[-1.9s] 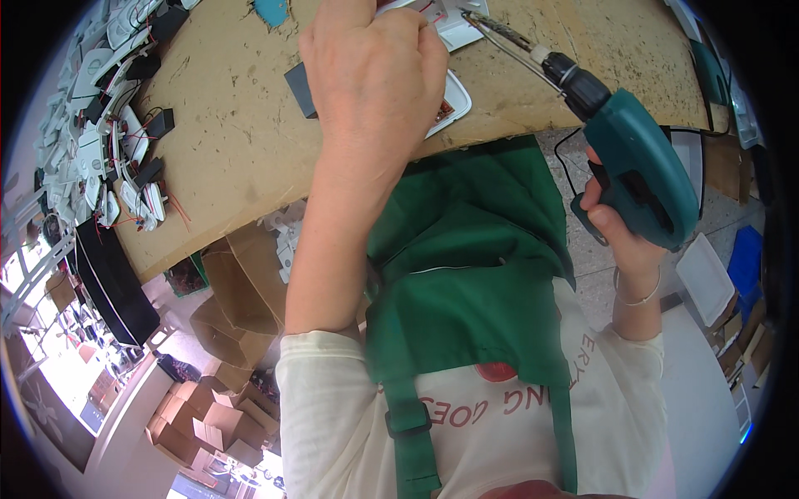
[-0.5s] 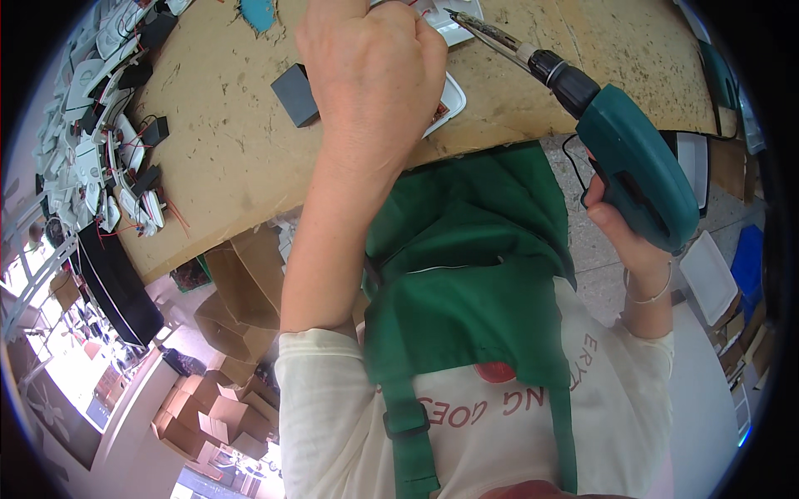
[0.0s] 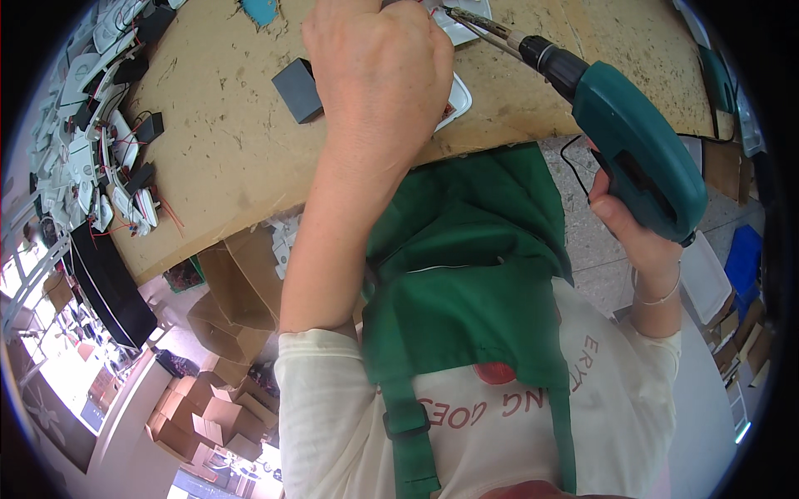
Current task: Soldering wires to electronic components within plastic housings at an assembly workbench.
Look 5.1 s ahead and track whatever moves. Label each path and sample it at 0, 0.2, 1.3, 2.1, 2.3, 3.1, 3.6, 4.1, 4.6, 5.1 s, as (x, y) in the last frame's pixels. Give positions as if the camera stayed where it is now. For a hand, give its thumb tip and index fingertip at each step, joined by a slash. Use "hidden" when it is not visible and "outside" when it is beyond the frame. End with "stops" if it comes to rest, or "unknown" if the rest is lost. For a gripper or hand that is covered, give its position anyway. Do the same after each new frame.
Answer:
teal soldering gun: (628, 137) (632, 134) (628, 130) (637, 124) (638, 124) (644, 128) (641, 131) (633, 126) (644, 128) (637, 128)
right hand: (586, 202)/(600, 176) (587, 201)/(603, 174) (600, 199)/(623, 138) (602, 198)/(625, 164) (603, 197)/(627, 164) (608, 201)/(632, 169) (603, 202)/(627, 169) stops

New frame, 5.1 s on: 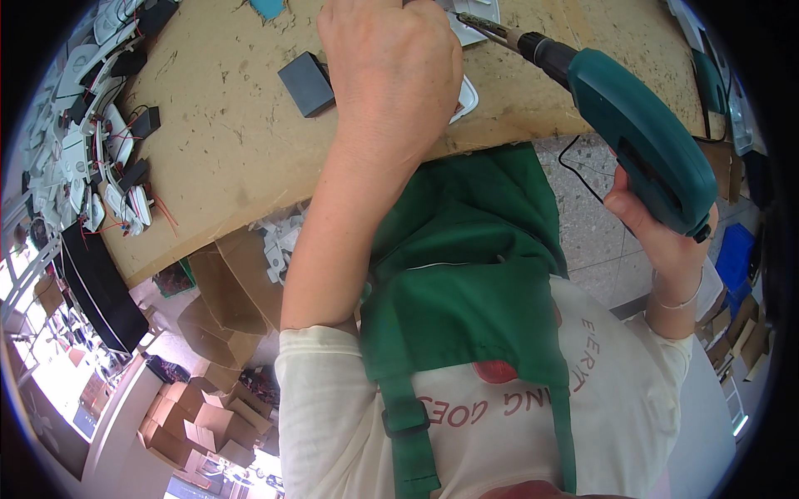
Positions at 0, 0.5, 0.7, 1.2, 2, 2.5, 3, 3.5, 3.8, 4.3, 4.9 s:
teal soldering gun: (634, 128) (676, 158) (688, 165) (688, 169) (737, 155) (711, 101) (695, 108) (670, 92) (671, 88) (693, 108) (698, 121)
white plastic back shell: (473, 21) (468, 21) (467, 21) (461, 17) (208, 144) hidden hidden hidden hidden hidden hidden
white wired cover with black box: (464, 99) (464, 99) (464, 99) (464, 99) (272, 194) hidden hidden hidden hidden hidden hidden
white wired cover with black box: hidden hidden hidden hidden hidden hidden (118, 198) (172, 132) (181, 140) stops
white striped cover with black box: (140, 206) (140, 206) (140, 206) (140, 206) (140, 206) (140, 206) (140, 206) (208, 151) stops
left hand: (431, 23)/(431, 12) (432, 21)/(432, 13) (431, 18)/(430, 9) (426, 13)/(425, 4) (211, 180)/(215, 165) (326, 282)/(320, 278) (118, 203)/(98, 227) (191, 122)/(159, 116) (217, 92)/(155, 67) unknown
right hand: (601, 200)/(624, 166) (627, 223)/(645, 162) (638, 228)/(660, 149) (641, 235)/(667, 147) (730, 212)/(711, 127) (712, 163)/(668, 71) (693, 164)/(662, 85) (676, 141)/(642, 73) (677, 142)/(641, 70) (697, 165)/(665, 98) (708, 179)/(679, 116)

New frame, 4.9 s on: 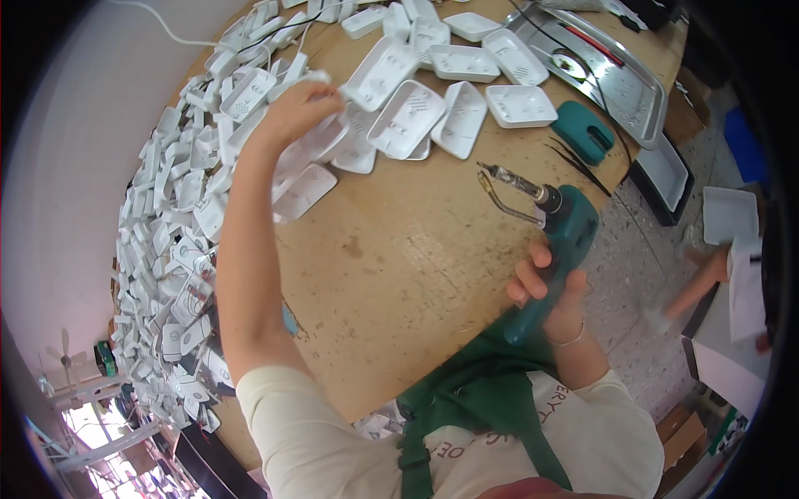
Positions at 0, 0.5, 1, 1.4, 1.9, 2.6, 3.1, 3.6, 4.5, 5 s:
teal soldering gun: (564, 235) (638, 243) (639, 246) (655, 281) (625, 297) (455, 281) (462, 282) (464, 285) (471, 290) (477, 282)
white wired cover with black box: (278, 402) (278, 402) (278, 402) (278, 402) (278, 402) (278, 402) (278, 390) (261, 370) (305, 347) (333, 355)
white plastic back shell: hidden hidden (373, 104) (338, 86) (340, 283) (384, 296) (396, 287) stops
left hand: (341, 103)/(334, 102) (481, 32)/outside (383, 100)/(365, 75) (337, 69)/(335, 52) (340, 262)/(355, 247) (325, 375)/(303, 367) (262, 407)/(260, 404) (279, 396)/(276, 393) (294, 373)/(287, 358) (308, 341)/(313, 326)
right hand: (595, 277)/(544, 253) (643, 288)/(613, 250) (638, 292)/(613, 245) (646, 324)/(635, 262) (636, 334)/(592, 286) (463, 309)/(428, 261) (469, 313)/(439, 254) (472, 316)/(444, 254) (471, 315)/(445, 254) (473, 302)/(448, 255)

